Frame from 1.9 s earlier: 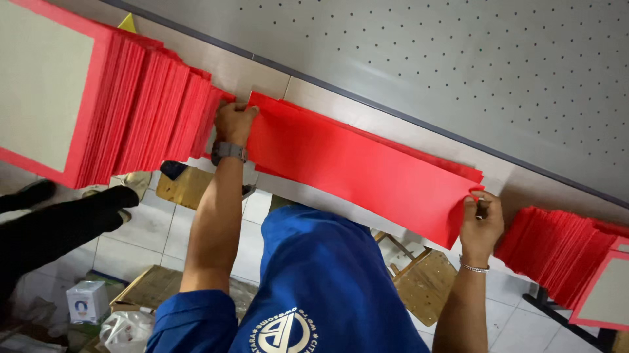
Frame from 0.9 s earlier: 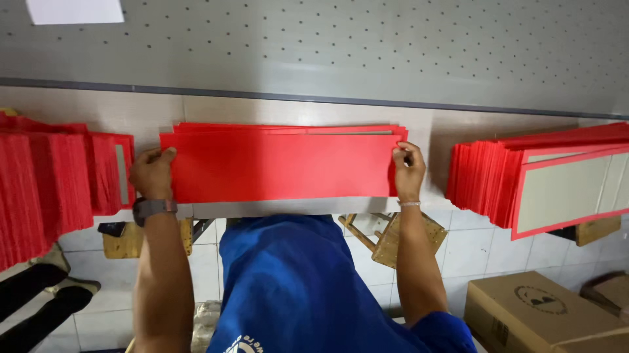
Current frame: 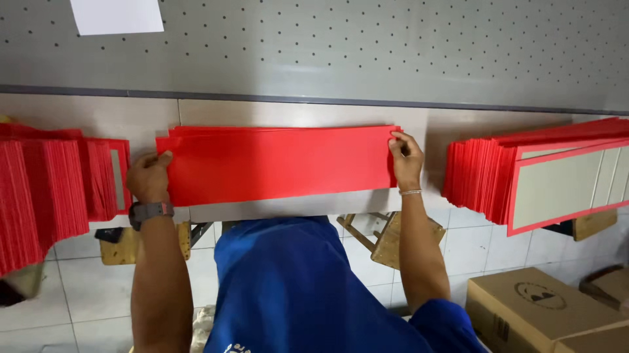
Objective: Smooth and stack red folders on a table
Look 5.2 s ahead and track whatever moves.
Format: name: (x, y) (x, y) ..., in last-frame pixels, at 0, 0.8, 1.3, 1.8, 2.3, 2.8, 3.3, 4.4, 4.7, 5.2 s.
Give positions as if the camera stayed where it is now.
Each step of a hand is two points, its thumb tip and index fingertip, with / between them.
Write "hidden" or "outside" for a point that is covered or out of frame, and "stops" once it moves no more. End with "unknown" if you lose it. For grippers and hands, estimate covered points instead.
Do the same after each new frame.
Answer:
red paper sheet: (280, 165) (282, 164) (276, 161) (290, 158) (285, 184) hidden hidden hidden hidden hidden
grey folder board with red border: outside outside outside outside outside (270, 159) (284, 157) (278, 160) (278, 160) hidden
red paper sheet: hidden hidden hidden hidden hidden hidden hidden (418, 133) (375, 164) (309, 167)
left hand: (176, 152)/(161, 155) (181, 153)/(164, 156) (362, 197)/(370, 158) (175, 199)/(150, 181) (51, 263)/(23, 250) (241, 194)/(227, 174) (254, 175)/(236, 148) (237, 105)/(235, 93) (196, 159)/(181, 157) (184, 153)/(172, 145)
right hand: (391, 142)/(394, 134) (392, 141)/(393, 134) (396, 143)/(398, 134) (390, 138)/(405, 126) (99, 210)/(84, 176) (405, 145)/(400, 137) (326, 102)/(344, 72) (536, 122)/(568, 100) (534, 151)/(549, 146) (426, 160)/(424, 153)

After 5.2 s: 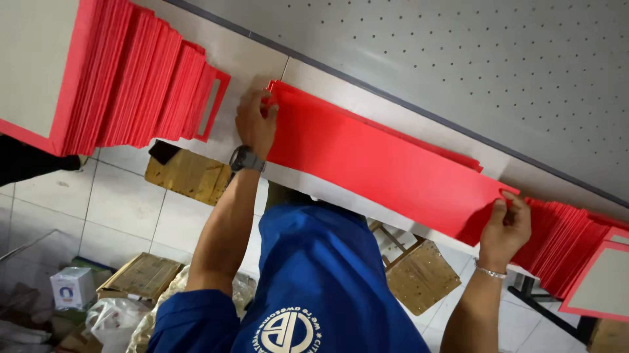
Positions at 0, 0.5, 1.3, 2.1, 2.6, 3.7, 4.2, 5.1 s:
red paper sheet: (383, 169) (381, 167) (358, 155) (367, 152) (369, 153) (369, 153) hidden hidden
grey folder board with red border: (34, 61) (34, 61) (34, 61) (34, 61) (34, 61) (379, 165) (365, 150) (365, 157)
stack of red folders: (388, 130) (388, 130) (388, 130) hidden hidden hidden hidden (366, 124)
left hand: (277, 111)/(271, 100) (276, 111)/(278, 95) (275, 109)/(275, 95) (357, 159)/(360, 130) (128, 118)/(18, 90) (316, 133)/(313, 120) (345, 143)/(349, 113) (288, 97)/(251, 87)
right hand: (503, 206)/(505, 198) (498, 200)/(499, 195) (469, 180)/(477, 175) (455, 180)/(481, 175) (386, 130)/(400, 117) (475, 195)/(474, 190) (395, 177)/(433, 170) (454, 163)/(466, 178)

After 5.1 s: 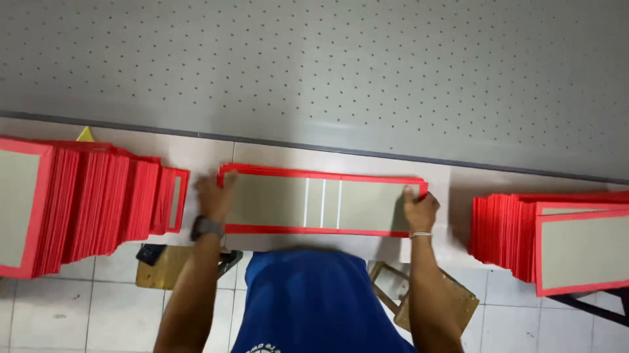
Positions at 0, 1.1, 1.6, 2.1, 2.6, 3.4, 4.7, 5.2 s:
grey folder board with red border: (322, 203) (329, 199) (323, 198) (318, 193) (304, 241) (308, 222) (318, 199) (320, 201)
stack of red folders: (319, 174) (324, 175) (323, 227) (321, 224) (299, 200) (317, 179) (460, 93) (460, 93)
left hand: (242, 172)/(211, 171) (270, 176)/(249, 155) (227, 170)/(207, 165) (284, 186)/(264, 160) (259, 240)/(237, 230) (268, 210)/(248, 202) (306, 210)/(295, 184) (285, 217)/(274, 190)
right hand: (407, 185)/(425, 195) (382, 188)/(408, 176) (417, 186)/(437, 179) (360, 173)/(368, 175) (346, 214)/(360, 196) (353, 191)/(363, 175) (336, 222)/(370, 204) (365, 206)/(385, 191)

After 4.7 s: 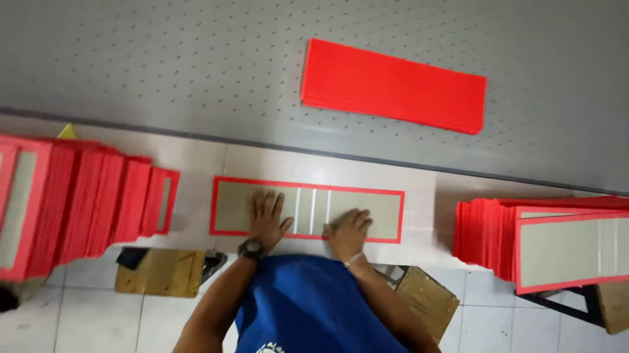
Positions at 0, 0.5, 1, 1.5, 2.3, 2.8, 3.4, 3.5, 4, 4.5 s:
grey folder board with red border: (309, 211) (311, 213) (322, 200) (324, 204) (318, 203) (323, 197) stops
left hand: (297, 222)/(286, 196) (275, 229)/(265, 202) (288, 213)/(278, 186) (281, 208)/(267, 188) (266, 208)/(243, 190) (258, 207)/(229, 190) stops
right hand: (325, 234)/(359, 216) (353, 218)/(373, 204) (365, 203)/(378, 197) (365, 202)/(372, 204) (329, 207)/(333, 194) (293, 218)/(289, 197) stops

